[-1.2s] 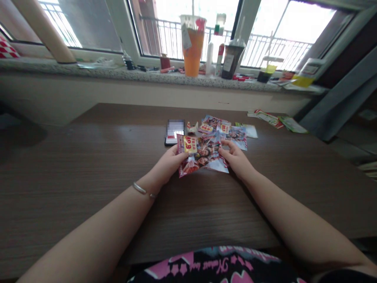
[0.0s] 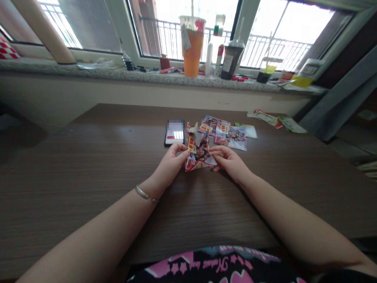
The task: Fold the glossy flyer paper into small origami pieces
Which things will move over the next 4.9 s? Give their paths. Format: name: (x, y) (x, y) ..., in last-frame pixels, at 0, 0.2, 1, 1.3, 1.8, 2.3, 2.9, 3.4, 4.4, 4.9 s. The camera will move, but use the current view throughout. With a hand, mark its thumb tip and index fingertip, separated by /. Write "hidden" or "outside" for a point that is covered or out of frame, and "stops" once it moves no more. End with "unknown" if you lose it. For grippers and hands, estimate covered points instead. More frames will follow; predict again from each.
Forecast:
left hand: (193, 151)/(188, 151) (193, 152)/(190, 151) (200, 162)/(198, 158) (196, 162)/(198, 159) (196, 160)/(196, 160) (192, 154)/(191, 155) (193, 151)/(191, 150) (196, 155)/(197, 154) (194, 156)/(193, 160) (203, 158)/(201, 159)
right hand: (211, 156)/(209, 152) (211, 165)/(205, 155) (208, 162)/(206, 159) (209, 161)/(207, 160) (208, 161)/(207, 162) (211, 154)/(214, 154) (213, 154)/(214, 153) (210, 162)/(206, 153) (208, 163)/(203, 158) (209, 159)/(201, 157)

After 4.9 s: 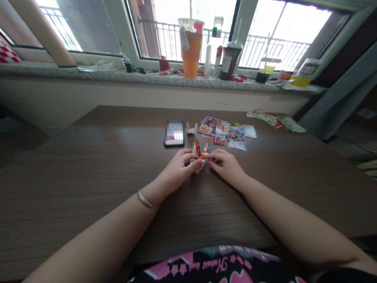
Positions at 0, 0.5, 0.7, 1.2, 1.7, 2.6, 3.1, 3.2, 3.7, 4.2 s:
colorful glossy flyer sheet: (200, 156) (200, 159) (201, 157) (200, 156) (202, 162) stops
left hand: (202, 161)/(201, 161) (198, 163)/(198, 161) (192, 158)/(189, 145) (192, 157)/(188, 135) (197, 164)/(198, 164) (196, 171)/(199, 166) stops
right hand: (208, 161)/(201, 160) (213, 160)/(211, 149) (213, 159)/(211, 149) (211, 157)/(213, 144) (209, 160)/(210, 151) (211, 157)/(209, 156) (205, 165)/(202, 165) stops

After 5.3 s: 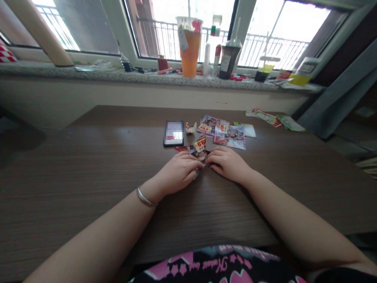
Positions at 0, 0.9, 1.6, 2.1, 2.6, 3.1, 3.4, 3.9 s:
left hand: (197, 170)/(205, 170) (201, 176)/(205, 172) (201, 177)/(206, 167) (200, 177)/(206, 167) stops
right hand: (210, 166)/(206, 165) (208, 160)/(209, 163) (208, 159)/(206, 162) (208, 160)/(205, 163) (209, 156)/(207, 158) (210, 158)/(206, 160) stops

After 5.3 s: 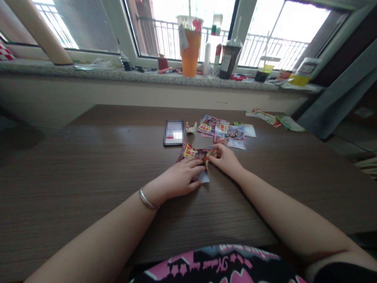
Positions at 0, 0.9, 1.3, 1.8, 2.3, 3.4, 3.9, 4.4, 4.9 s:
left hand: (201, 183)/(208, 171) (200, 175)/(202, 142) (199, 168)/(200, 136) (201, 164)/(197, 134) (203, 164)/(197, 135) (206, 163)/(202, 159) (205, 165)/(207, 158) (199, 160)/(194, 153) (200, 161)/(201, 160)
right hand: (207, 156)/(210, 152) (207, 163)/(206, 159) (211, 158)/(213, 160) (206, 164)/(204, 163) (207, 162)/(206, 161) (208, 161)/(205, 158) (209, 159)/(207, 158) (214, 154)/(212, 153) (212, 158)/(207, 152)

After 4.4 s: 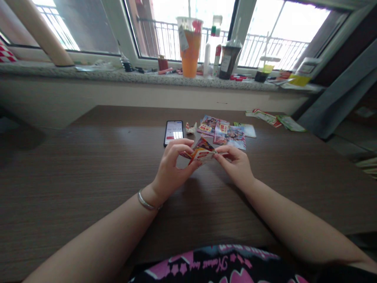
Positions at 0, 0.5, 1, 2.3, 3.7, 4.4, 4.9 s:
colorful glossy flyer sheet: (201, 152) (201, 152) (199, 158) (200, 162) (202, 168) (204, 167) (205, 164)
left hand: (199, 161)/(194, 154) (200, 161)/(201, 161) (198, 158)/(194, 158) (200, 159)/(203, 155) (200, 161)/(202, 161) (200, 160)/(201, 161) (199, 159)/(198, 157)
right hand: (214, 155)/(212, 154) (212, 159)/(207, 152) (209, 161)/(206, 159) (209, 159)/(210, 160) (215, 158)/(216, 159) (214, 161)/(214, 162) (215, 160)/(213, 160)

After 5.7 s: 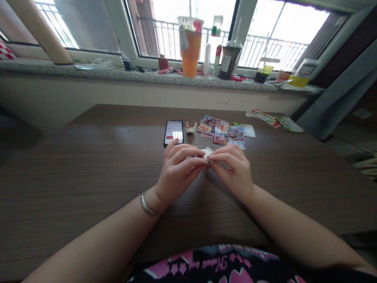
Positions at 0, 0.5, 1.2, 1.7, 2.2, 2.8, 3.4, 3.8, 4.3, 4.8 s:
colorful glossy flyer sheet: (207, 156) (204, 155) (205, 170) (203, 172) (204, 170) (205, 172) (204, 175) (202, 172) (200, 171) (204, 173)
left hand: (203, 164)/(207, 164) (203, 162)/(208, 163) (199, 159)/(200, 157) (197, 159)/(198, 158) (199, 161)/(201, 159) (199, 161)/(203, 158) (204, 163)/(204, 161) (199, 160)/(199, 159) (198, 159)/(198, 159) (202, 162)/(203, 162)

